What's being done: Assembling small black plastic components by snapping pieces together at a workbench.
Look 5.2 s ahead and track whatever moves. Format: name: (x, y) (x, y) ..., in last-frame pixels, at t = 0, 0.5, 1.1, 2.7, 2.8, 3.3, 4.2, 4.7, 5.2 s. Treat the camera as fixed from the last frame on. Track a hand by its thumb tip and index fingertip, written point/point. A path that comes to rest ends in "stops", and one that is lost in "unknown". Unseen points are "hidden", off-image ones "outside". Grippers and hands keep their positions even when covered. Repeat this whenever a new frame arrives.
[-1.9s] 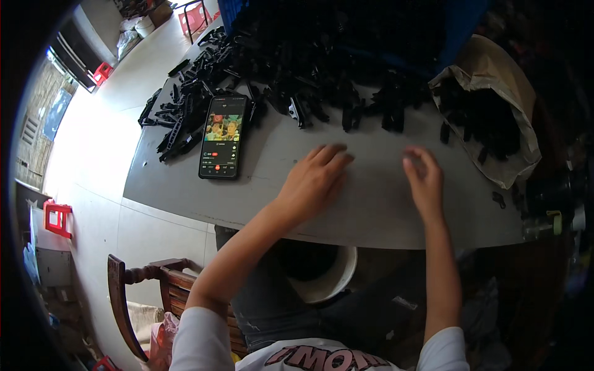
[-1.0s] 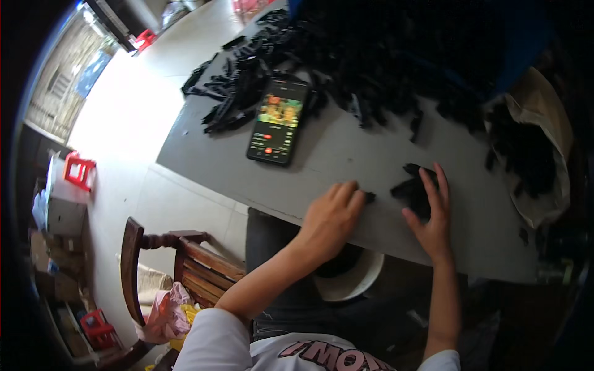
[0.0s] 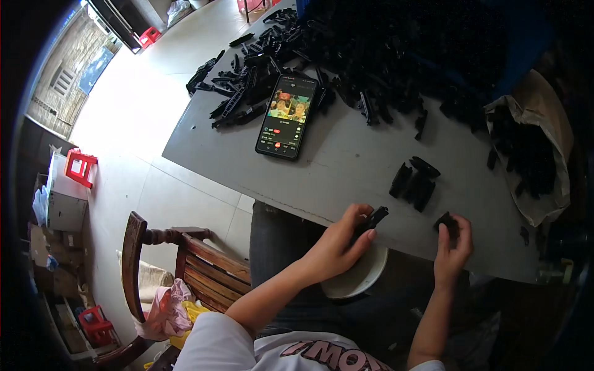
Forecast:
black plastic lever piece: (372, 221) (381, 226) (387, 233) hidden hidden hidden hidden hidden hidden
black plastic cover piece: (446, 225) (401, 233) (400, 249) hidden hidden hidden hidden hidden hidden
black plastic cover piece: (424, 195) (424, 195) (424, 195) (441, 225) (431, 227) (424, 236) hidden hidden hidden
black plastic lever piece: (367, 107) (367, 107) (367, 107) (394, 167) (400, 198) (411, 232) hidden hidden hidden
black plastic lever piece: hidden hidden hidden (384, 132) (384, 132) (384, 132) (378, 156) (400, 185) (405, 208)
black plastic cover piece: (412, 188) (412, 188) (412, 188) (412, 188) (412, 188) (412, 188) (419, 197) (411, 209) (406, 223)
black plastic cover piece: hidden hidden hidden hidden hidden hidden hidden (412, 252) (432, 241)
left hand: (374, 233)/(371, 212) (384, 246)/(381, 218) (388, 254)/(388, 222) (384, 180)/(383, 164) (399, 208)/(392, 189) (408, 253)/(418, 220) (381, 172)/(376, 153) (394, 191)/(397, 180) (398, 232)/(399, 200)
right hand: (443, 226)/(450, 215) (402, 240)/(410, 222) (393, 258)/(403, 235) (435, 226)/(442, 212) (431, 231)/(435, 218) (423, 235)/(424, 219) (422, 209)/(425, 192) (422, 214)/(407, 199) (409, 231)/(412, 212)

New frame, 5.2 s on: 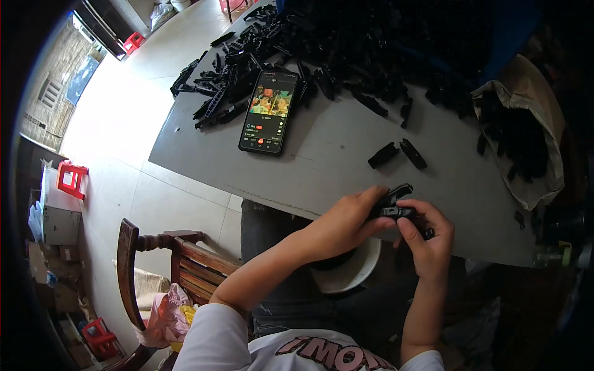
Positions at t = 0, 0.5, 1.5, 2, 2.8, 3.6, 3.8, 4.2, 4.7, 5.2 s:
black plastic cover piece: (413, 154) (413, 154) (413, 154) (413, 154) (413, 154) (411, 183) (396, 209) (400, 221) hidden hidden
black plastic cover piece: (422, 230) (396, 245) (399, 169) (424, 196) (406, 224) hidden hidden hidden hidden hidden
black plastic lever piece: hidden hidden hidden (371, 133) (399, 211) hidden hidden hidden hidden hidden
black plastic lever piece: hidden hidden (326, 136) (326, 136) (326, 136) (324, 136) (378, 186) (389, 210) hidden hidden
black plastic lever piece: hidden hidden (308, 114) (308, 114) (308, 114) (308, 114) (308, 114) (308, 114) (317, 117) (336, 123)
black plastic cover piece: hidden hidden hidden (481, 143) (481, 143) (481, 143) (481, 143) (481, 143) (481, 143) (462, 143)
left hand: (387, 222)/(386, 190) (368, 226)/(377, 200) (379, 146)/(393, 127) (369, 157)/(374, 144) (392, 228)/(393, 209) (335, 154)/(321, 144) (372, 204)/(363, 179) (384, 236)/(386, 211) (310, 127)/(318, 106) (333, 127)/(336, 122)
right hand: (398, 221)/(400, 201) (370, 253)/(383, 241) (389, 186)/(385, 174) (434, 198)/(432, 186) (414, 220)/(426, 200) (411, 189)/(413, 174) (393, 211)/(396, 199) (395, 218)/(400, 200) (471, 160)/(472, 159) (461, 151)/(465, 144)

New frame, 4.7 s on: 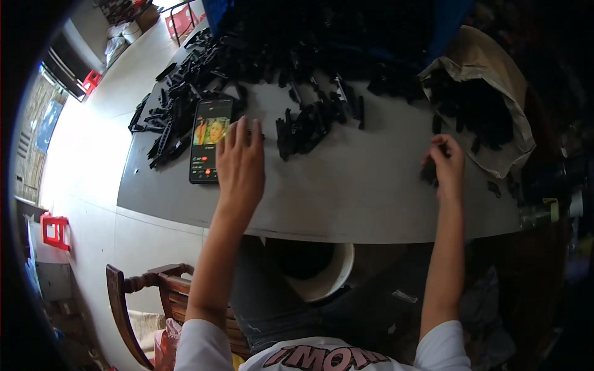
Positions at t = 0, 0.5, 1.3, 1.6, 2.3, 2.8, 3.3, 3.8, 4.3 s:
black plastic lever piece: (259, 135) (277, 138) (340, 216) (328, 240) hidden hidden hidden hidden hidden
black plastic cover piece: (437, 123) (417, 128) (363, 227) (348, 246) hidden hidden hidden hidden hidden
bunch of black plastic pieces: hidden hidden hidden hidden (399, 86) (380, 73) (359, 126) (354, 174) (346, 170)
left hand: (255, 146)/(258, 124) (274, 143)/(277, 137) (341, 241)/(340, 209) (327, 261)/(323, 237) (327, 195)/(330, 165) (358, 111)/(347, 70) (354, 149)/(352, 103) (340, 191)/(348, 149) (359, 236)/(366, 226)
right hand: (429, 144)/(431, 142) (418, 137)/(422, 129) (344, 236)/(354, 192) (331, 260)/(335, 223) (394, 154)/(398, 136) (370, 82)/(385, 66) (366, 125)/(371, 105) (366, 169)/(379, 145) (404, 192)/(405, 175)

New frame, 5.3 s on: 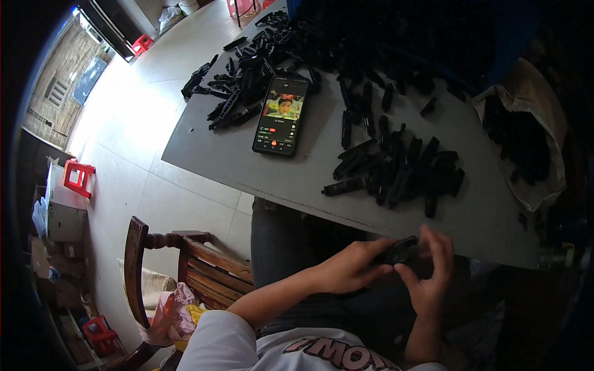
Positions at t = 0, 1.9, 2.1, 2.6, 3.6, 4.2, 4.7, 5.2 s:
black plastic lever piece: hidden (356, 152) (353, 154) (344, 191) (384, 233) hidden hidden hidden
black plastic cover piece: hidden (455, 238) (460, 211) (447, 222) (409, 253) hidden hidden hidden
black plastic lever piece: hidden hidden hidden (369, 162) (369, 162) (369, 162) (350, 164) (407, 225)
black plastic cover piece: hidden (456, 180) (456, 180) (458, 180) (465, 187) (465, 187) (467, 185) (425, 232)
left hand: (391, 273)/(397, 245) (349, 186)/(351, 161) (336, 172)/(338, 150) (325, 171)/(348, 175) (381, 260)/(384, 228) (360, 220)/(361, 204) (348, 178)/(348, 155) (404, 246)/(402, 221)
right hand: (400, 261)/(415, 239) (467, 223)/(467, 218) (456, 194)/(460, 190) (447, 195)/(447, 181) (391, 245)/(408, 225) (388, 254)/(388, 241) (463, 187)/(473, 178) (415, 253)/(414, 228)

